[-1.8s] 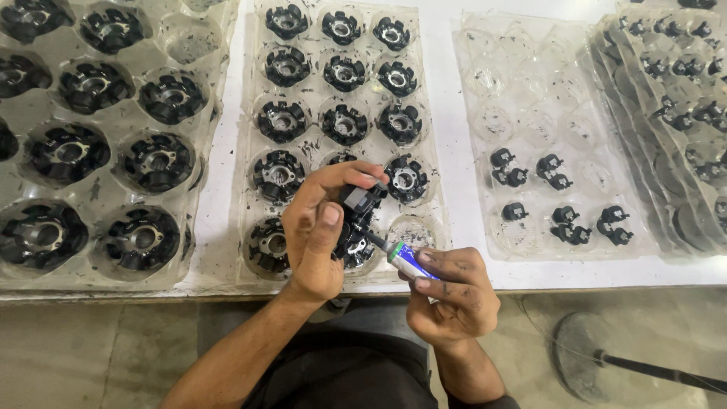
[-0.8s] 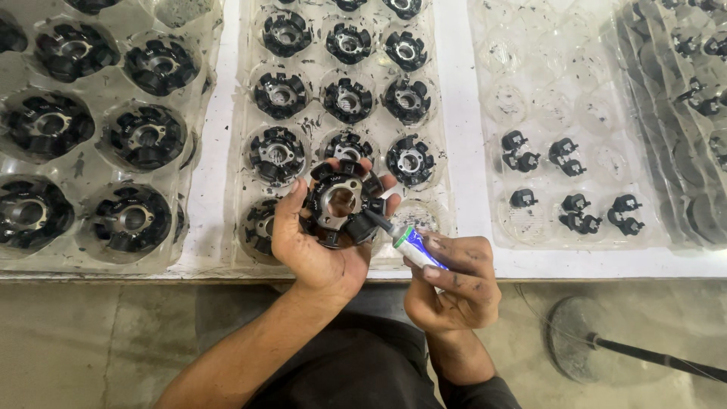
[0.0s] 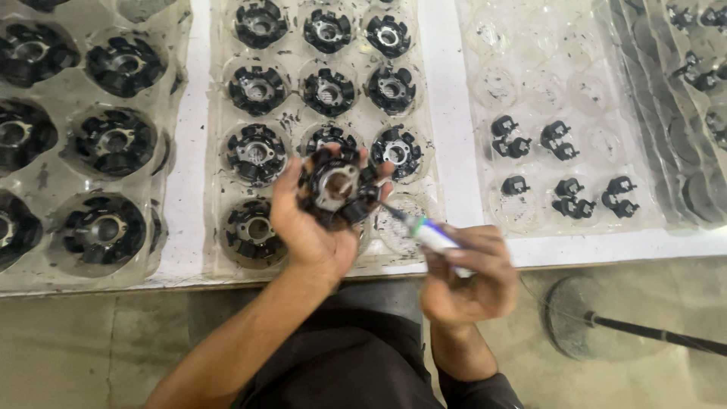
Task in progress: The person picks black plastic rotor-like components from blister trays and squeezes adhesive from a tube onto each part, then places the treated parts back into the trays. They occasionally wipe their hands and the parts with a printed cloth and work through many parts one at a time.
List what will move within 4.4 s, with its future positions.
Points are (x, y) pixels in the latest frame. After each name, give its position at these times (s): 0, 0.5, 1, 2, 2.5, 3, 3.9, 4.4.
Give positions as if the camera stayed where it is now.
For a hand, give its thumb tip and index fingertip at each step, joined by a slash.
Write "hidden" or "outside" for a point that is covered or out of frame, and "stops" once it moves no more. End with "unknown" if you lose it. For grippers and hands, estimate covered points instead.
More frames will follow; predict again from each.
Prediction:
adhesive tube with nozzle: (434, 236) (514, 227) (502, 201) (624, 214) (607, 180) (578, 40) outside (478, 63)
black rotor with metal hub: (337, 186) (414, 215) stops
black rotor with metal hub: (396, 151) (396, 151) (405, 170) (400, 156) stops
clear blister tray of small black parts: (548, 102) (548, 102) (548, 102) (543, 102) (519, 73) outside outside outside
left hand: (298, 156)/(343, 148) (410, 186)/(403, 172) (414, 190)/(403, 169) (428, 142)/(446, 116) (443, 92)/(449, 80) (412, 4)/(404, 3) outside outside
right hand: (431, 242)/(461, 250) (507, 233)/(545, 246) (502, 210)/(530, 212) (621, 215)/(641, 220) (605, 182)/(623, 186) (576, 32)/(593, 30) outside (482, 62)/(491, 60)

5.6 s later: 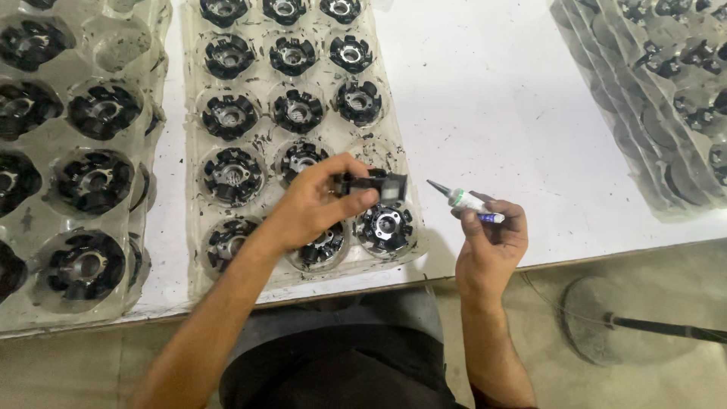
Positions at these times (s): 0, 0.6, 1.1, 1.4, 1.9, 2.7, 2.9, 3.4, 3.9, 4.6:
adhesive tube with nozzle: (470, 206) (402, 247) (405, 259) (404, 255) (403, 251) (399, 215) (399, 216) (403, 206) (458, 204) (463, 210)
black rotor with metal hub: (370, 185) (333, 203) (343, 201) (339, 199) (329, 199) (327, 179) (326, 179) (328, 176) (373, 160) (374, 160)
left hand: (373, 200)/(365, 185) (304, 202)/(344, 174) (325, 200)/(359, 172) (321, 193)/(356, 167) (291, 197)/(320, 155) (285, 168)/(315, 142) (286, 168)/(318, 145) (287, 158)/(323, 142) (377, 132)/(382, 135) (351, 186)/(350, 170)
right hand: (469, 215)/(490, 207) (398, 249)/(419, 265) (409, 257)/(417, 274) (413, 256)/(417, 272) (412, 257)/(419, 267) (401, 215)/(418, 229) (399, 219)/(412, 233) (404, 210)/(424, 218) (455, 211)/(482, 217) (463, 217)/(488, 220)

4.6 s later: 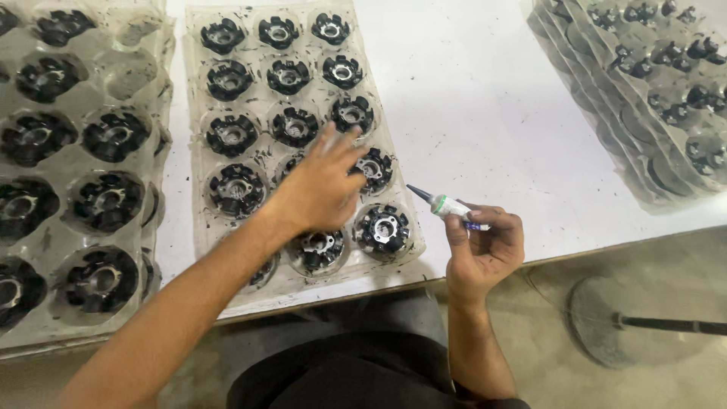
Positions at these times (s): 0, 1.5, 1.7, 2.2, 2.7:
adhesive tube with nozzle: (454, 210) (398, 221) (369, 235) (364, 268) (363, 271)
black rotor with metal hub: (231, 134) (233, 188) (227, 199) (244, 226) (263, 230)
left hand: (348, 195)/(347, 180) (211, 204)/(219, 168) (212, 215)/(229, 165) (251, 233)/(281, 196) (268, 231)/(291, 197)
right hand: (455, 217)/(478, 218) (393, 232)/(416, 230) (365, 247)/(387, 244) (362, 270)/(377, 282) (359, 280)/(371, 286)

